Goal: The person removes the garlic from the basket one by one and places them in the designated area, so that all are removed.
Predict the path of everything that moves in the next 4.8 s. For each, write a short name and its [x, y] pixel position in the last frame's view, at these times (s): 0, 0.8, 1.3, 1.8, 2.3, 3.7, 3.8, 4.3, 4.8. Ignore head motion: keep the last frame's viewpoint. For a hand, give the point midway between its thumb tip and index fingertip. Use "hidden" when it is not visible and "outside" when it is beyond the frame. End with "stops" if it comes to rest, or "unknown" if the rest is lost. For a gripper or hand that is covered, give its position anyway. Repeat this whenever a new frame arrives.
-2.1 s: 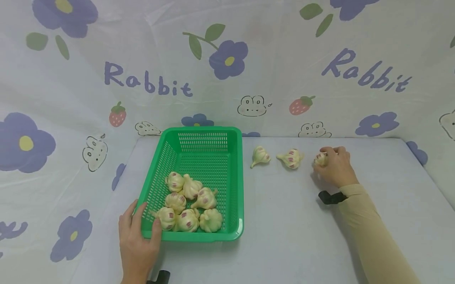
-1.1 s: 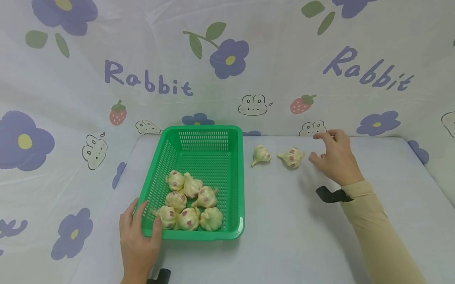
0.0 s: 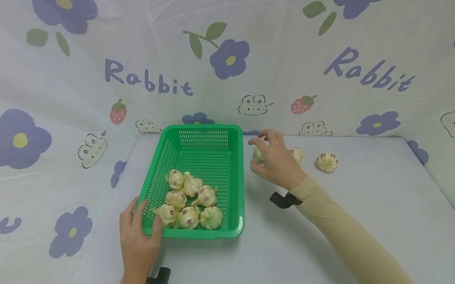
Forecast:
white garlic bulb with purple marks: [192, 185] [192, 185] [192, 185] [192, 185] hidden [189, 174] [189, 172] [191, 167] [197, 168]
right hand: [254, 151] [218, 163] [201, 169] [190, 172] [187, 179] [193, 174] [193, 173] [196, 167] [202, 168]

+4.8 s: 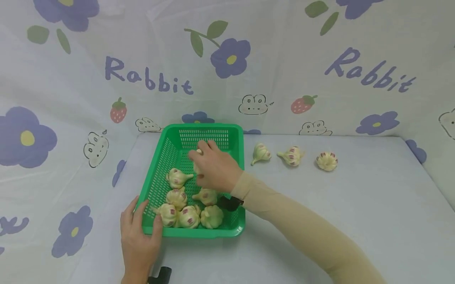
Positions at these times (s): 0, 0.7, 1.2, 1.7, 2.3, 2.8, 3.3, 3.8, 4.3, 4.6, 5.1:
white garlic bulb with purple marks: [198, 164] [230, 156] [257, 156] [260, 171] [259, 175] [259, 175] [260, 177] [259, 178] [261, 179] stops
right hand: [203, 165] [233, 159] [255, 156] [257, 168] [257, 174] [257, 175] [258, 177] [257, 178] [254, 176] [256, 169] [257, 164]

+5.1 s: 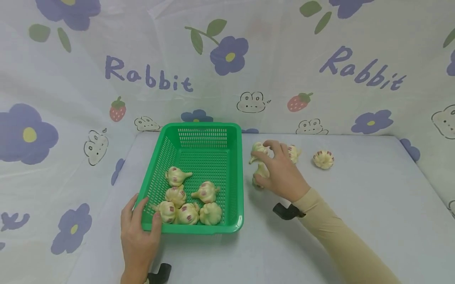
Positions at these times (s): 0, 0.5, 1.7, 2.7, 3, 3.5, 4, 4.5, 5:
right hand: [255, 162] [245, 158] [203, 162] [180, 166] [179, 168] [178, 171] [178, 173] [179, 175] [181, 170]

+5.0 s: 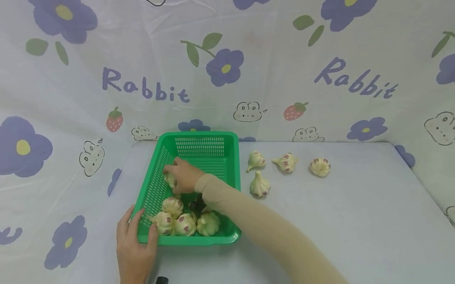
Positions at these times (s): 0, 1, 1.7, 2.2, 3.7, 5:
white garlic bulb with purple marks: [171, 179] [169, 168] [193, 169] [223, 167] [286, 168] [287, 183]
right hand: [178, 179] [176, 171] [198, 171] [224, 169] [281, 167] [280, 178]

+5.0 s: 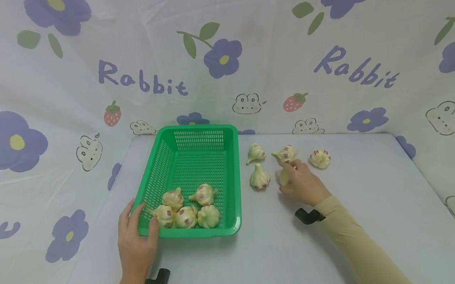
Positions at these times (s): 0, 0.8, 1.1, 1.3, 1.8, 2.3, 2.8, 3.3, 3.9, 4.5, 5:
right hand: [280, 171] [286, 168] [280, 166] [269, 165] [237, 163] [209, 168] [195, 171] [179, 175] [171, 179] [172, 183] [175, 189]

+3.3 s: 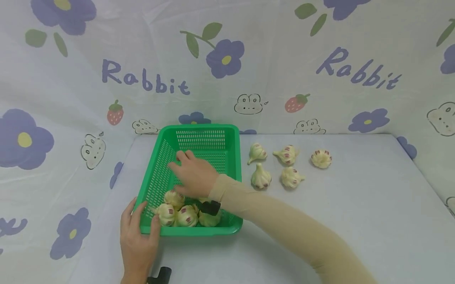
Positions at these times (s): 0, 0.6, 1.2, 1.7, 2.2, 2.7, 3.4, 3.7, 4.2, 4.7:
white garlic bulb with purple marks: [173, 199] [173, 199] [173, 198] [173, 197] hidden hidden hidden hidden [201, 171] [237, 168]
right hand: [181, 174] [173, 178] [173, 182] [176, 188] [178, 189] [177, 184] [177, 179] [181, 177] [206, 171] [237, 168]

